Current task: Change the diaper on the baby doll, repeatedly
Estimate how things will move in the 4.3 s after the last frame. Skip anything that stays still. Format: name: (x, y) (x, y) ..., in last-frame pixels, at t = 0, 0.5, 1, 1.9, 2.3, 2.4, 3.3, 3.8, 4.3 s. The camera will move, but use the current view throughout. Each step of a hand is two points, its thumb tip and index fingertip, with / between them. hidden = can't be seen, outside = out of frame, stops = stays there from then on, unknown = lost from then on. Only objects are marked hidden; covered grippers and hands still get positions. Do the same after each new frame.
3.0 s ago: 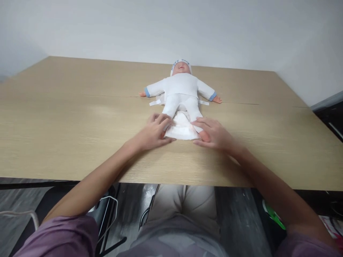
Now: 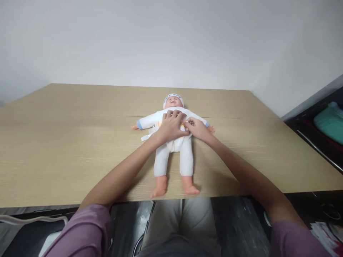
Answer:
left hand: (188, 131)/(185, 117) (179, 126)/(177, 114) (152, 136)/(146, 135) (165, 117)/(163, 127) (164, 123)/(159, 121) (163, 123)/(158, 121) (173, 148)/(164, 151) (170, 142)/(165, 142) (168, 141)/(159, 134)
right hand: (183, 123)/(186, 126) (187, 137)/(182, 125) (168, 129)/(166, 125) (164, 124)/(161, 118) (167, 121)/(164, 115) (169, 120)/(164, 113) (178, 156)/(176, 150) (177, 146)/(179, 141) (179, 140)/(183, 140)

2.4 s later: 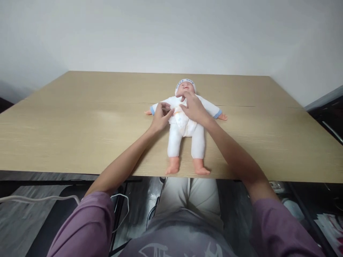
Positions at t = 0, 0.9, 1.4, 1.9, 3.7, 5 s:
baby doll in white outfit: (186, 116) (186, 116) (186, 116) (186, 116) (186, 116) (194, 136)
white diaper with orange print: (185, 123) (186, 121) (185, 115) (184, 117) (184, 118) (195, 141)
left hand: (175, 108)/(169, 107) (184, 133)/(175, 136) (181, 127)/(176, 127) (180, 126)/(171, 119) (178, 122)/(176, 126) (173, 128)/(162, 131)
right hand: (181, 105)/(176, 99) (188, 141)/(187, 135) (188, 132)/(190, 127) (190, 125)/(194, 126) (192, 127)/(193, 126) (210, 120)/(210, 117)

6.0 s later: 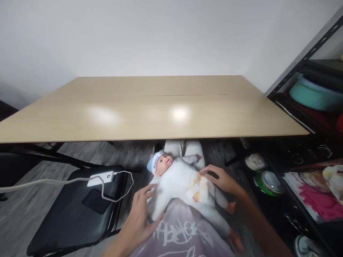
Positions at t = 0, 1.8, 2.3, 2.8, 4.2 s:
white diaper with orange print: (202, 191) (214, 186) (203, 169) (195, 156) (198, 160)
left hand: (162, 209)/(159, 196) (210, 188)/(208, 174) (210, 185)/(206, 172) (211, 204)/(207, 187) (212, 221)/(207, 200)
right hand: (203, 173)/(200, 172) (213, 198)/(216, 201) unknown

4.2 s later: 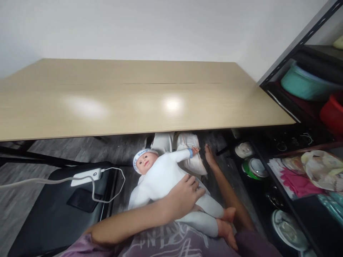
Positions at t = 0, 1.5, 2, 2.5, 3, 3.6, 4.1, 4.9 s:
baby doll in white outfit: (174, 187) (182, 163) (173, 133) (169, 110) (165, 90) (164, 85) (163, 82) (163, 77)
left hand: (203, 212)/(199, 192) (147, 157)/(144, 138) (146, 123)/(139, 115) (146, 103)/(138, 101) (145, 85)/(135, 80) (142, 85)/(134, 75) (138, 83)/(134, 78) (146, 82)/(144, 74)

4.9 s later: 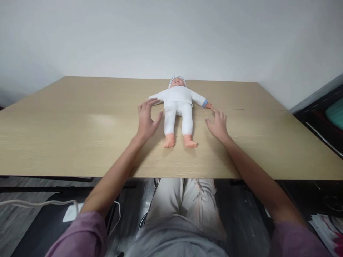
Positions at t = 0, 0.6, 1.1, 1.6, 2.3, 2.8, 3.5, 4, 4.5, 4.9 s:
baby doll in white outfit: (178, 104) (178, 104) (178, 104) (178, 104) (178, 104) (178, 104) (177, 95) (177, 94) (177, 98) (177, 102)
white diaper with orange print: (204, 203) (205, 207) (215, 255) (184, 205) (174, 191) (175, 175) (180, 175) (178, 129) stops
left hand: (160, 115)/(158, 105) (204, 203)/(197, 201) outside/(210, 227) (181, 209)/(182, 192) (156, 189)/(160, 186) (169, 136)/(190, 134) (191, 108)/(192, 96) (186, 88)/(185, 78) unknown

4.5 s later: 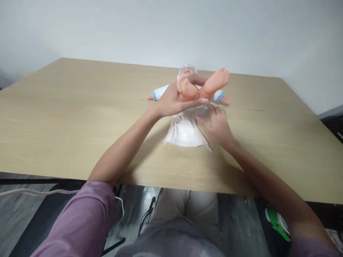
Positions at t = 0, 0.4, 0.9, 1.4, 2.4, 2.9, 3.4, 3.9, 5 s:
baby doll in white outfit: (190, 95) (189, 99) (188, 100) (188, 100) (187, 96) (187, 115) stops
white diaper with orange print: (186, 128) (187, 129) (187, 129) (187, 129) (187, 98) (186, 117) (188, 120) (185, 123) (186, 123)
right hand: (197, 118)/(200, 104) (210, 128)/(202, 119) (212, 131)/(201, 131) (195, 150)/(199, 132) (197, 84)/(198, 93) (202, 108)/(202, 111) (213, 125)/(217, 125) (212, 126)/(217, 126) (202, 120)/(196, 109)

